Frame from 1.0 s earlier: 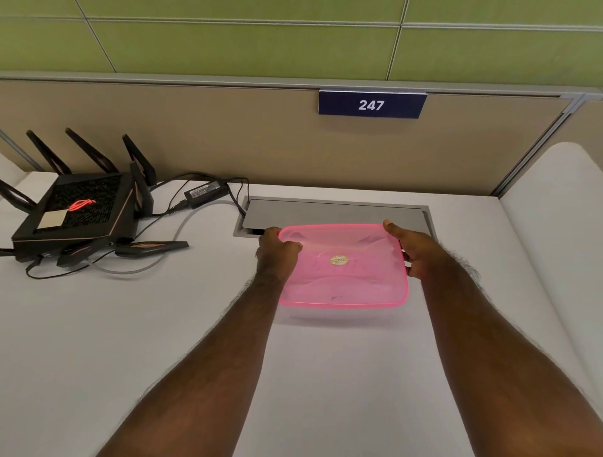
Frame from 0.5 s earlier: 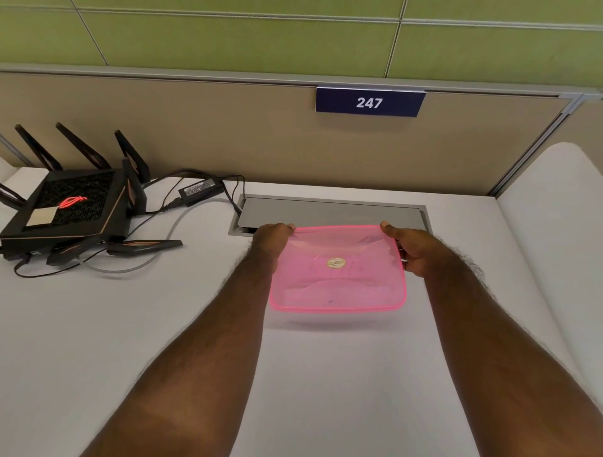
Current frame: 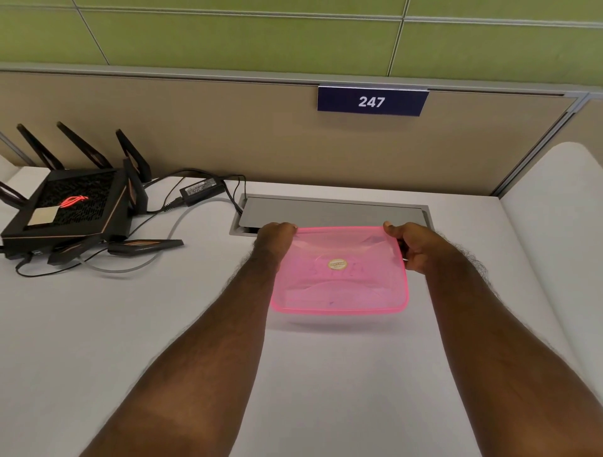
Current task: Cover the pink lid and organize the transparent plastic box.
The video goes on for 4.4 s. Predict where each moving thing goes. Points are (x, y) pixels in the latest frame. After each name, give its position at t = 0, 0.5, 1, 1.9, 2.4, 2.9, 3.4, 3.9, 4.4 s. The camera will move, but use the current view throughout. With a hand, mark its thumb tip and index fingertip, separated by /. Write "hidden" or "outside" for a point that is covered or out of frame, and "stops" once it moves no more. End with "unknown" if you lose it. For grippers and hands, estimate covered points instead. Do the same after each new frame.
transparent plastic box with pink lid: (339, 272) (337, 274) (337, 274) (335, 277) (333, 277) (334, 279) (294, 348) outside outside
left hand: (293, 228)/(290, 236) (378, 224)/(361, 232) (380, 226)/(363, 233) (299, 225)/(285, 237) (278, 236)/(277, 244) (271, 296)/(270, 309) (215, 361)/(214, 376) outside outside
right hand: (380, 227)/(381, 235) (384, 226)/(382, 242) (382, 228)/(382, 239) (389, 259)/(388, 269) (394, 296)/(391, 300) (392, 293)/(392, 295) (366, 378)/(364, 383) outside outside

